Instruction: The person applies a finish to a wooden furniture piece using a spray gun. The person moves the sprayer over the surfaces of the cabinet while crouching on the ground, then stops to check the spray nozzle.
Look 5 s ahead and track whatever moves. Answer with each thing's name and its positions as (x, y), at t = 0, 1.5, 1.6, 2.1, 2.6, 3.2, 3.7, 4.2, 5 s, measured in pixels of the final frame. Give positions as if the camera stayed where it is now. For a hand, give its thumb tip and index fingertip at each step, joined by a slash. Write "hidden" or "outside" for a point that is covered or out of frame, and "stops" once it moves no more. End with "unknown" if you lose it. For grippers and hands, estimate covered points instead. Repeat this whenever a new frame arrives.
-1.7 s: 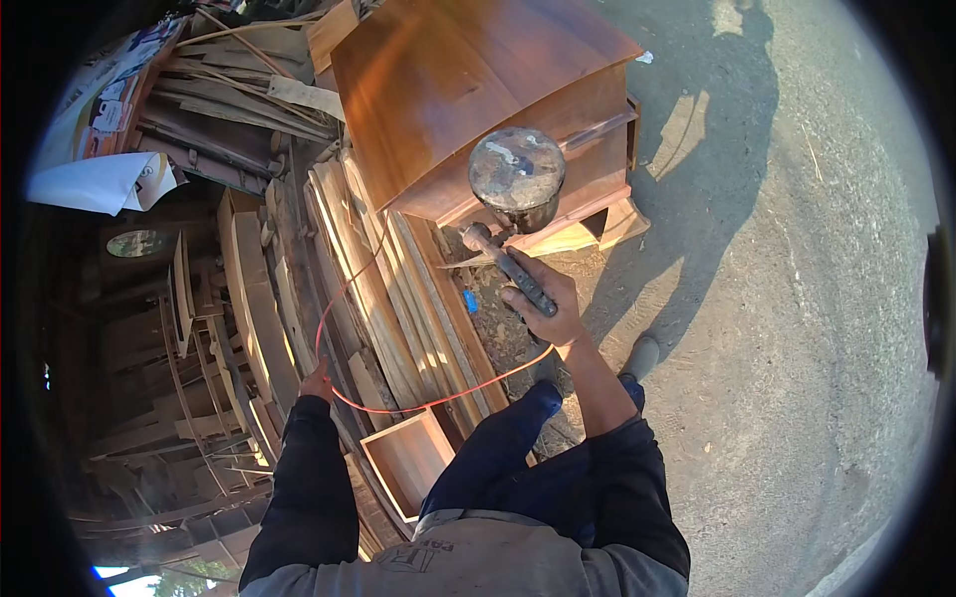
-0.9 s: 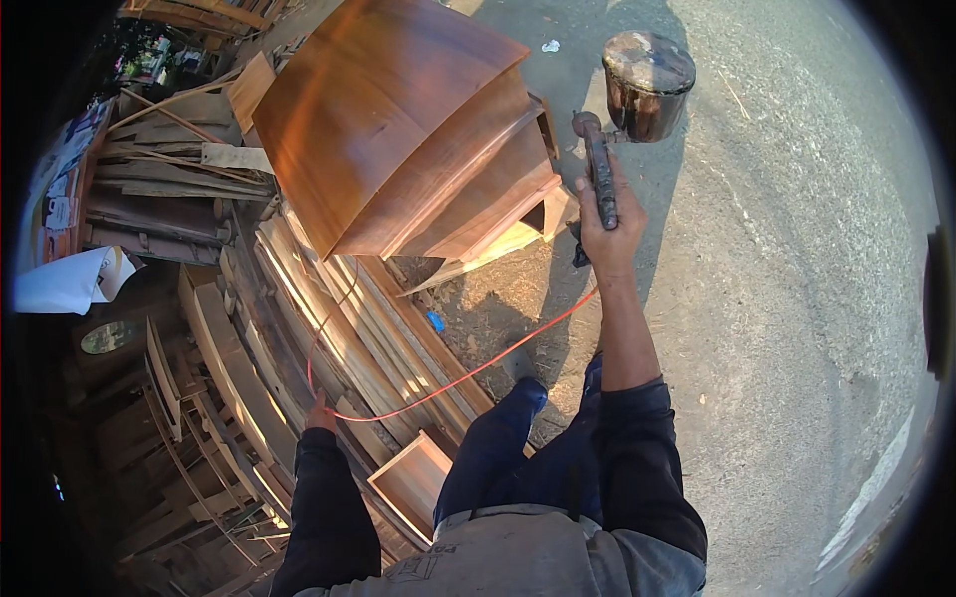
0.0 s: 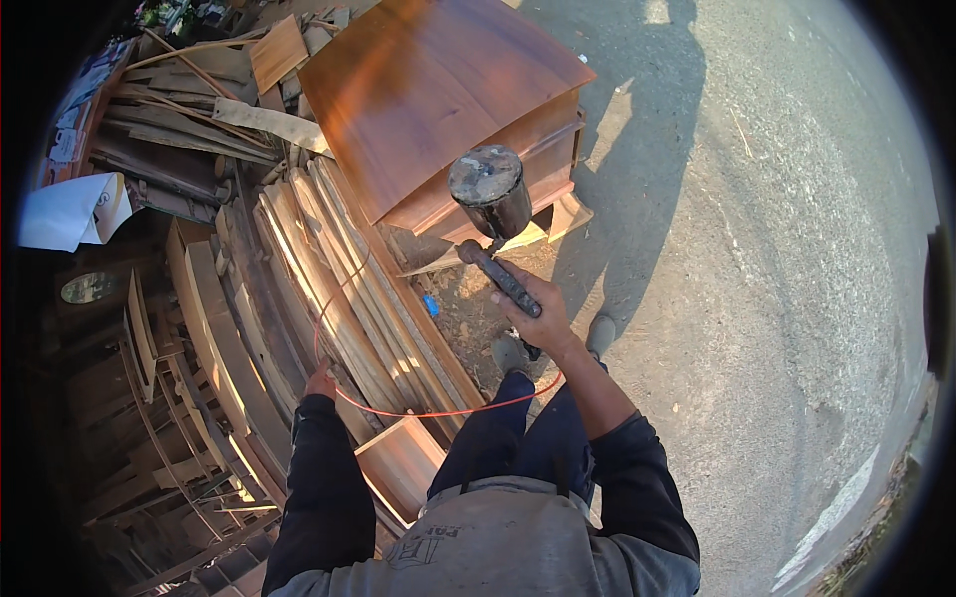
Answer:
spray gun with metal cup: (496, 218) (466, 241) (494, 224) (628, 146) (581, 164) (473, 241) (576, 167) (647, 139) (477, 245)
red air hose: (366, 409) (355, 396) (360, 392) (367, 378) (359, 378) (358, 395) (362, 380) (361, 366) (361, 385)
left hand: (328, 375)/(325, 355) (322, 363)/(319, 341) (327, 363)/(325, 341) (330, 358)/(325, 337) (328, 359)/(321, 335) stops
right hand: (496, 297)/(502, 261) (468, 318)/(472, 284) (482, 303)/(489, 268) (594, 204)/(611, 181) (553, 226)/(570, 198) (463, 312)/(471, 279) (544, 226)/(558, 204) (606, 187)/(625, 168) (473, 311)/(479, 281)

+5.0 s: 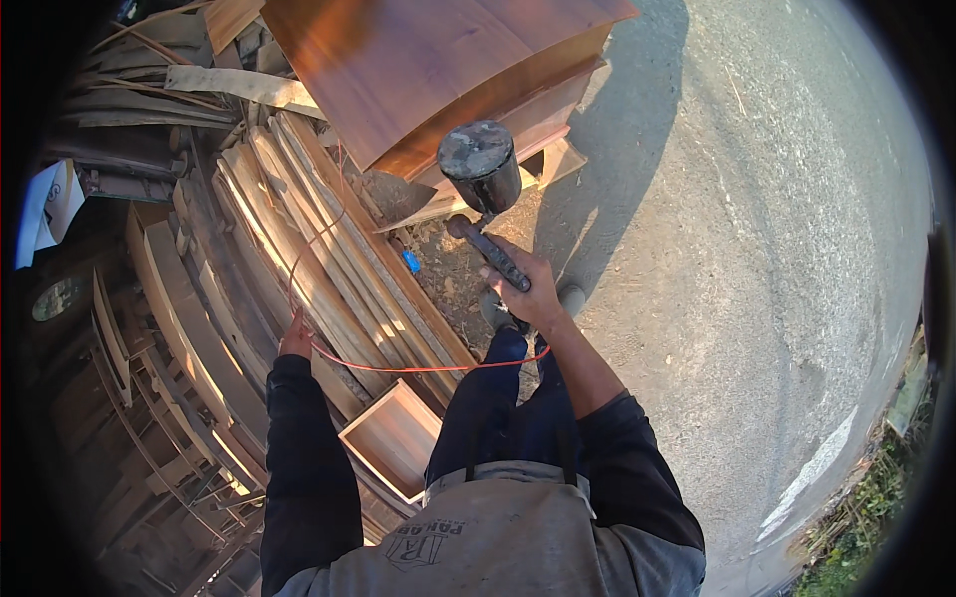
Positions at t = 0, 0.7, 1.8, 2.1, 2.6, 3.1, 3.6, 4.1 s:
spray gun with metal cup: (487, 194) (657, 126) (519, 178) (559, 165) (648, 151) (555, 188) (566, 179) (657, 156)
red air hose: (351, 366) (426, 295) (405, 313) (409, 318) (422, 306) (419, 319) (423, 319) (435, 314)
left hand: (301, 334)/(299, 307) (353, 282)/(342, 269) (309, 291)/(302, 278) (307, 297)/(300, 285) (329, 280)/(319, 271) (334, 288)/(325, 278) (335, 285)/(324, 276) (364, 286)/(350, 275)
right hand: (485, 273)/(490, 236) (604, 166)/(616, 148) (510, 234)/(511, 212) (535, 217)/(542, 193) (609, 184)/(628, 170) (541, 239)/(546, 215) (548, 232)/(554, 210) (617, 189)/(632, 172)

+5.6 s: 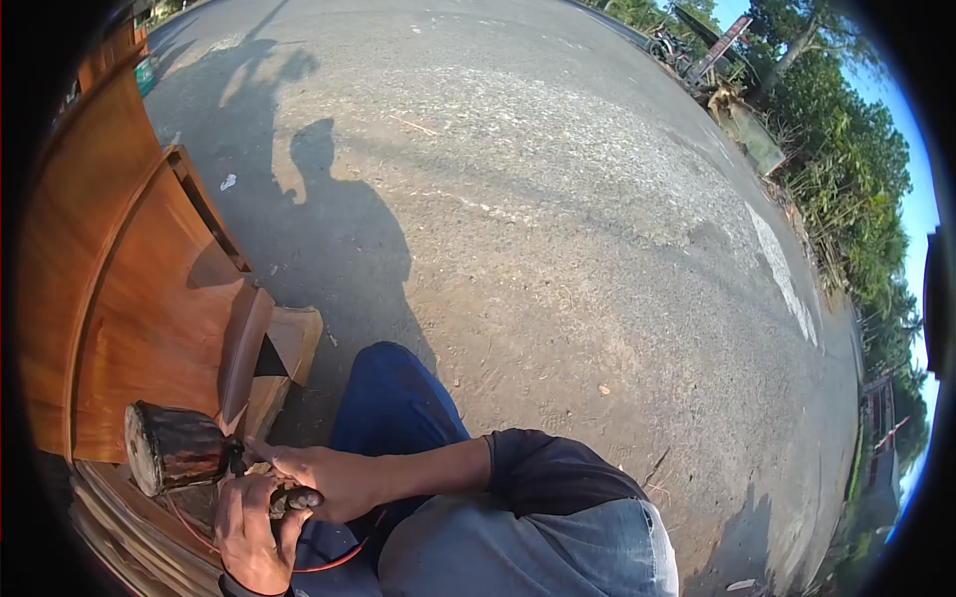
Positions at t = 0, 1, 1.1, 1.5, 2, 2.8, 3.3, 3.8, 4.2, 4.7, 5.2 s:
spray gun with metal cup: (202, 452) (344, 164) (314, 177) (211, 337) (208, 314) (252, 253) (193, 397) (264, 237) (292, 221) (204, 385) (231, 309)
red air hose: (326, 567) (294, 591) outside outside outside outside outside outside outside outside outside
left hand: (304, 510)/(279, 483) outside/(262, 589) outside outside outside outside outside outside outside unknown
right hand: (299, 513)/(250, 431) (326, 267)/(332, 228) (308, 283)/(310, 248) (263, 427)/(244, 391) (250, 402)/(234, 373) (277, 349)/(270, 313) (255, 473)/(232, 441) (281, 325)/(277, 294) (298, 310)/(297, 273) (260, 459)/(239, 428) (262, 386)/(254, 361)

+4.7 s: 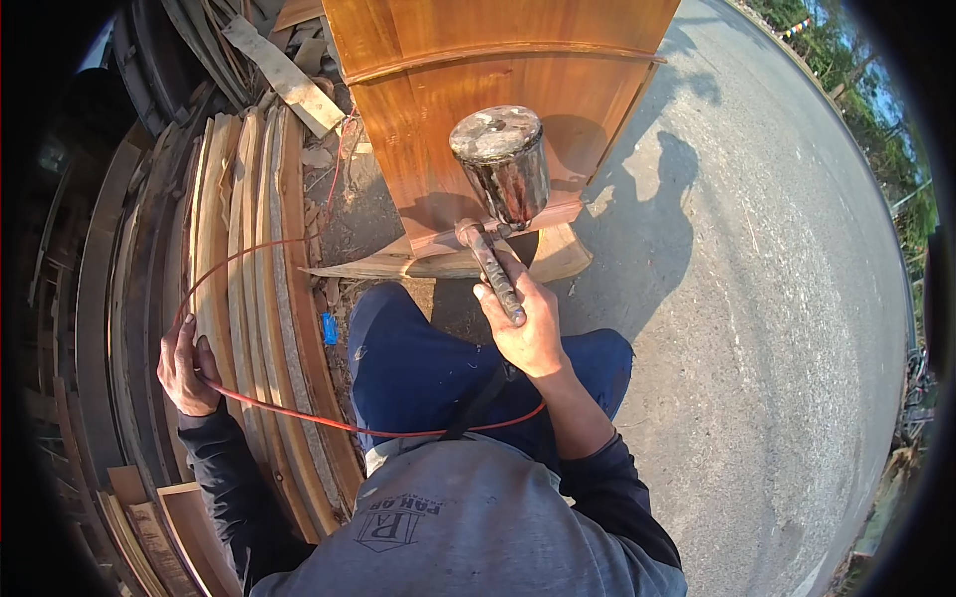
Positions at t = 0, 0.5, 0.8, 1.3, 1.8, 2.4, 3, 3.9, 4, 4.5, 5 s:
spray gun with metal cup: (509, 200) (585, 185) (660, 185) (601, 200) (471, 216) (637, 196) (561, 222) (616, 206) (633, 207) (565, 224) (503, 233)
red air hose: (276, 409) (276, 406) (284, 393) (279, 395) (270, 405) (286, 394) (279, 394) (304, 356) (306, 352) (300, 359) (285, 369)
left hand: (196, 339)/(187, 316) (196, 338)/(186, 315) (205, 327)/(195, 305) (204, 324)/(194, 303) (195, 333)/(184, 310) (214, 322)/(202, 302) (193, 302)/(185, 273) (222, 269)/(198, 235) (224, 269)/(200, 235) (224, 264)/(193, 233) (212, 277)/(180, 247)
right hand: (480, 290)/(494, 254) (543, 253)/(555, 233) (607, 238)/(626, 224) (560, 262)/(577, 236) (458, 297)/(466, 268) (590, 248)/(607, 230) (527, 283)/(540, 259) (578, 259)/(590, 246) (590, 258)/(603, 247) (535, 282)/(549, 260) (491, 300)/(497, 277)

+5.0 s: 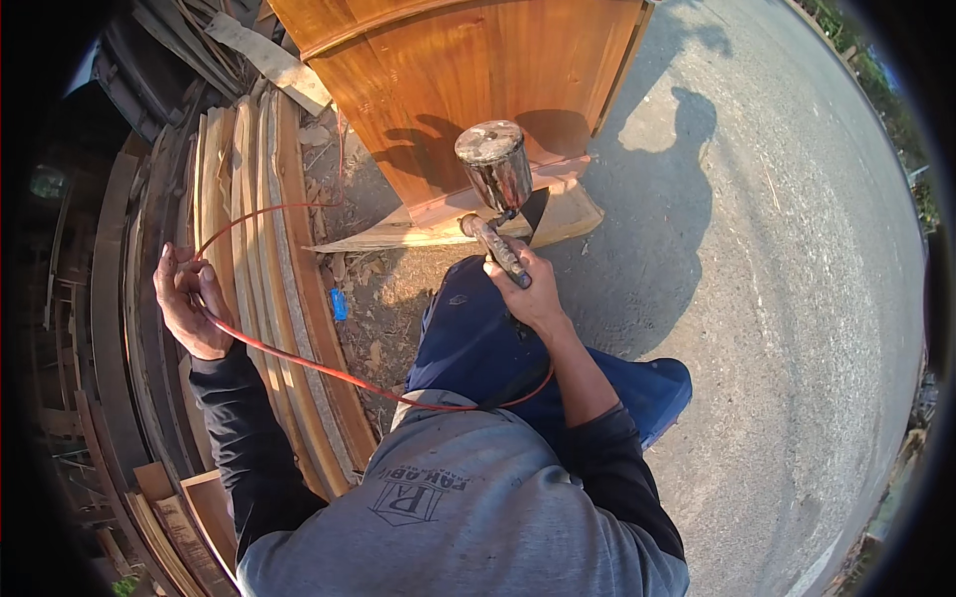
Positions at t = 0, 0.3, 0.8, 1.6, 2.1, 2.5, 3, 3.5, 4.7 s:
spray gun with metal cup: (500, 193) (592, 173) (642, 172) (487, 200) (583, 174) (645, 170) (569, 181) (468, 212) (620, 187)
red air hose: (276, 352) (287, 356) (289, 348) (273, 377) (281, 372) (288, 354) (279, 374) (276, 375) (295, 366)
left hand: (200, 270)/(165, 247) (202, 271)/(169, 249) (205, 267)/(164, 245) (177, 280)/(135, 266) (186, 280)/(146, 264) (194, 276)/(151, 255) (181, 277)/(135, 256) (171, 285)/(129, 266) (191, 279)/(144, 258)
right hand: (491, 264)/(498, 239) (556, 231)/(569, 213) (601, 218)/(616, 206) (478, 269)/(485, 244) (550, 226)/(561, 209) (602, 206)/(615, 200) (541, 234)/(555, 218) (464, 275)/(471, 254) (589, 227)/(598, 220)

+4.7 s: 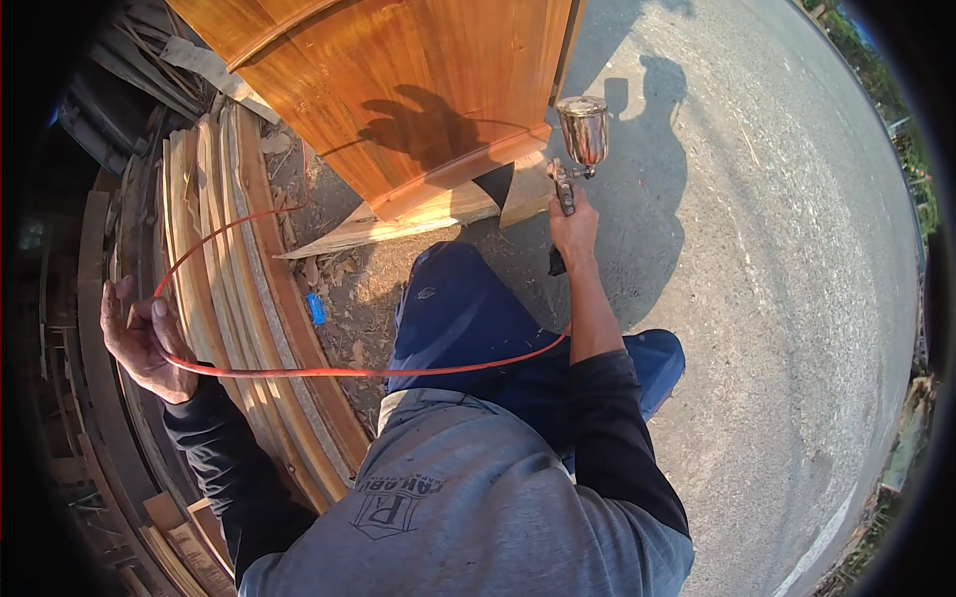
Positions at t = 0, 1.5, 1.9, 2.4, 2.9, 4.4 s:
spray gun with metal cup: (584, 152) (628, 145) (578, 172) (454, 215) (541, 172) (482, 193)
red air hose: (261, 375) (297, 380) (328, 376) (322, 409) (333, 374) (322, 376)
left hand: (153, 302)/(109, 289) (223, 307)/(170, 276) (261, 287)/(214, 252) (218, 300)/(171, 293) (216, 307)/(182, 307) (228, 294)/(193, 287)
right hand: (556, 197)/(565, 190) (593, 189)/(600, 185) (550, 218)/(557, 206) (443, 272)/(449, 251) (525, 225)/(531, 206) (470, 252)/(473, 232)

